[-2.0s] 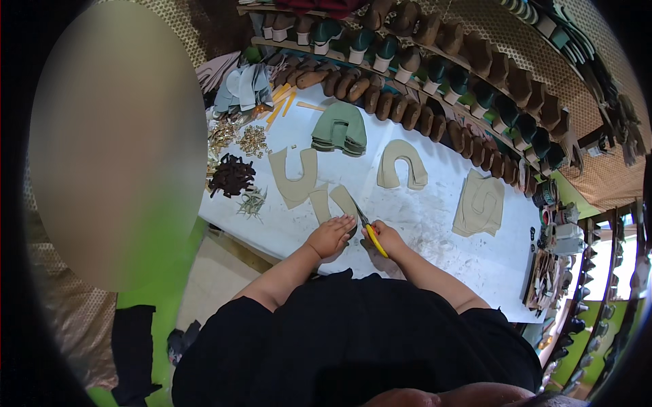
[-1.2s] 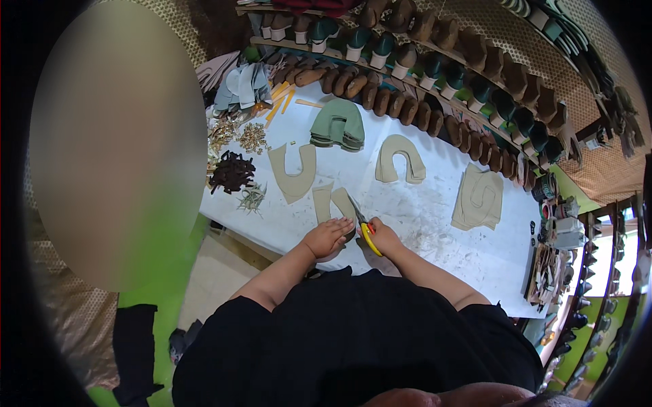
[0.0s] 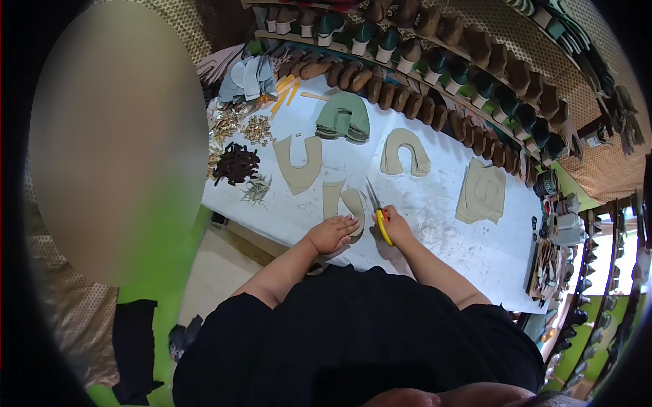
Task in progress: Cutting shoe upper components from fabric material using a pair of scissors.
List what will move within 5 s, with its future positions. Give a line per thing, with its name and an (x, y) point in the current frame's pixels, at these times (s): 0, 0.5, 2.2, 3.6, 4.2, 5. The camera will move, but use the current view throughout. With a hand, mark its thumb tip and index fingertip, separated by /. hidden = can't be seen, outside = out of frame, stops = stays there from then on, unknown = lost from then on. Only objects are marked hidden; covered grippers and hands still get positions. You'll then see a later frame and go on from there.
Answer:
scissors with yellow and red handles: (378, 210) (415, 227) (415, 227) (441, 247) stops
beige U-shaped fabric piece: (344, 211) (343, 213) (361, 218) (361, 218) (361, 218) (357, 212)
left hand: (349, 239)/(357, 225) (349, 234)/(353, 218) (319, 222)/(315, 195) (324, 232)/(332, 208) (343, 222)/(335, 216) (350, 232)/(341, 204)
right hand: (372, 216)/(384, 212) (413, 238)/(425, 220) (415, 240)/(427, 222) (440, 258)/(452, 244) stops

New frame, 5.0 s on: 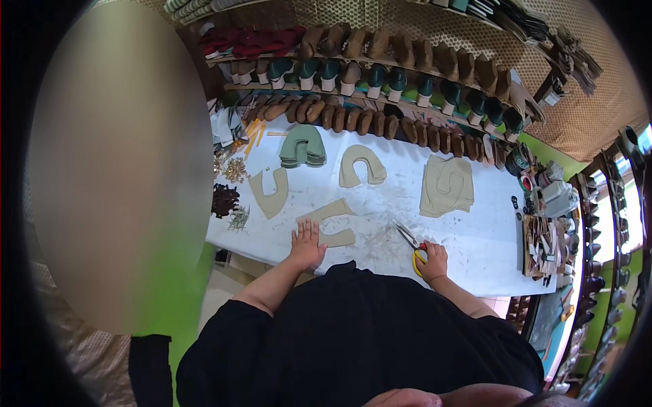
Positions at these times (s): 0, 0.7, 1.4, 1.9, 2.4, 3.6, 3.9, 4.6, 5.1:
left hand: (325, 246)/(314, 223) (312, 253)/(309, 230) (299, 270)/(289, 249) (299, 263)/(289, 259) (293, 243)/(286, 231) (308, 228)/(299, 216) (311, 231)/(303, 213) (301, 231)/(302, 215) (302, 233)/(302, 216)
right hand: (417, 258)/(425, 242) (416, 254)/(422, 238) (417, 251)/(420, 237) (418, 255)/(421, 237) (420, 259)/(431, 247) (430, 272)/(434, 254) stops

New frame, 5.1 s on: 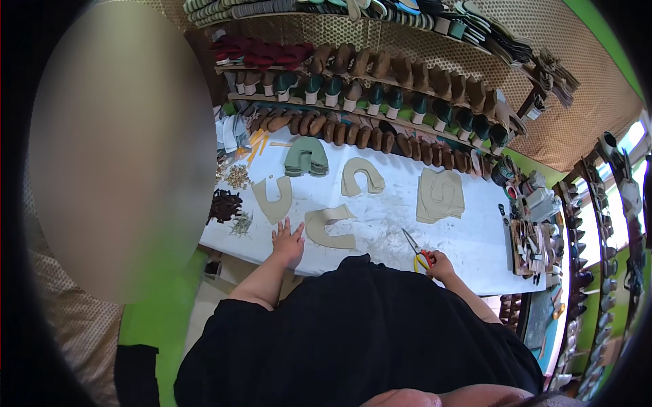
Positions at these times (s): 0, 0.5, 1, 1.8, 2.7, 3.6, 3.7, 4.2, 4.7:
scissors with yellow and red handles: (419, 252) (418, 252) (418, 254) (416, 251) (414, 249) (402, 254) (392, 251) (350, 246) (348, 240)
beige U-shaped fabric piece: (326, 228) (326, 228) (331, 227) (321, 168) (304, 219) (317, 231) stops
left hand: (303, 240)/(302, 224) (303, 231)/(302, 213) (314, 224)/(312, 207) (323, 171)/(317, 155) (303, 242)/(305, 234) (326, 247)/(327, 244) stops
right hand: (427, 274)/(430, 259) (426, 273)/(429, 258) (428, 273)/(430, 259) (425, 273)/(428, 257) (424, 268)/(427, 253) (407, 268)/(414, 263) (393, 264)/(399, 266) (345, 245)/(349, 262) (343, 240)/(347, 257)

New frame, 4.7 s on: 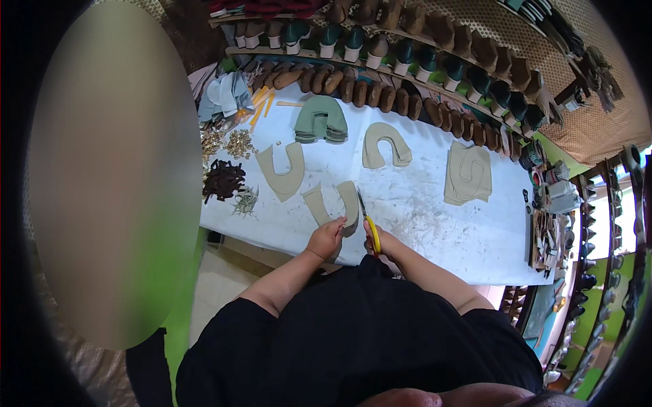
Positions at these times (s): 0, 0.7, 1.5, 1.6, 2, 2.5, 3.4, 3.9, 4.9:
scissors with yellow and red handles: (368, 219) (367, 218) (367, 219) (366, 218) (366, 217) (367, 218) (367, 219) (367, 219) (387, 207)
right hand: (363, 220)/(366, 237) (365, 219)/(368, 238) (362, 220)/(366, 238) (361, 220)/(366, 239) (362, 220)/(366, 238) (361, 221)/(366, 239) (360, 224)/(373, 235) (362, 224)/(377, 230) (379, 209)/(384, 225)

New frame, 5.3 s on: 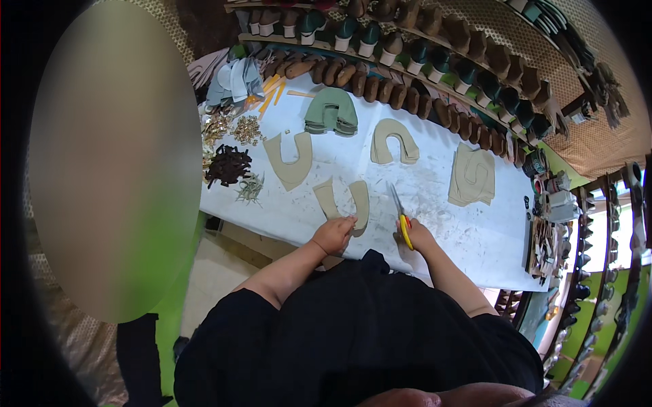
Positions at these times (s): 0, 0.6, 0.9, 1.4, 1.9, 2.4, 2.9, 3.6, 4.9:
scissors with yellow and red handles: (401, 215) (381, 227) (380, 226) (381, 227) (398, 224) (421, 225) (419, 225) (420, 226) (424, 220)
left hand: (349, 231)/(356, 221) (359, 224)/(362, 217) (361, 228)/(363, 220) (360, 231)/(364, 222) (365, 242)/(370, 224) (364, 245)/(370, 222) (369, 191)/(368, 181) (357, 182)/(355, 180) (235, 199)/(235, 192)
right hand: (395, 222)/(409, 229) (380, 228)/(376, 250) (377, 227)/(375, 249) (376, 229)/(377, 248) (391, 229)/(399, 240) (422, 242)/(435, 227) (421, 244)/(434, 231) (421, 244)/(435, 230) (426, 238)/(440, 224)

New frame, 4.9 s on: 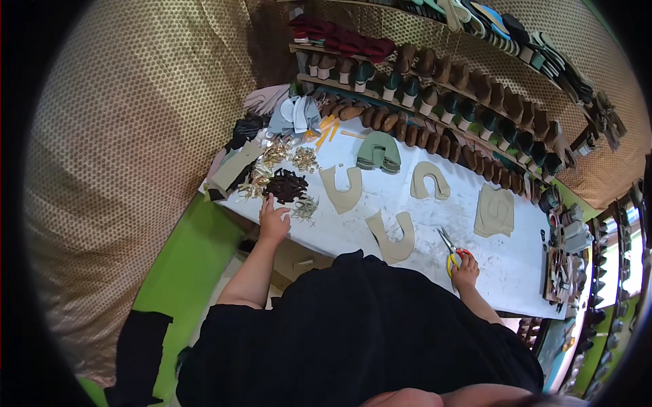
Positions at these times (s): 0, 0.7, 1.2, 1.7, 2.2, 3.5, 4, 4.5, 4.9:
scissors with yellow and red handles: (452, 251) (458, 256) (478, 265) stops
beige U-shaped fabric piece: (392, 239) (392, 239) (388, 232) (390, 229) (362, 185) (401, 216) (404, 218) stops
left hand: (288, 217)/(289, 211) (367, 248)/(369, 234) (391, 262)/(393, 246) (388, 242)/(389, 234) (357, 189)/(355, 180) (380, 239)/(383, 226) (388, 225)/(390, 206) (396, 223)/(397, 198) (398, 224)/(397, 210)
right hand: (454, 267)/(466, 254) (464, 274)/(470, 267) (482, 284)/(488, 275) (480, 284)/(487, 275) (480, 285)/(487, 276) (481, 285)/(489, 277) (481, 285)/(489, 278) (480, 286)/(489, 278) (478, 282)/(490, 265)

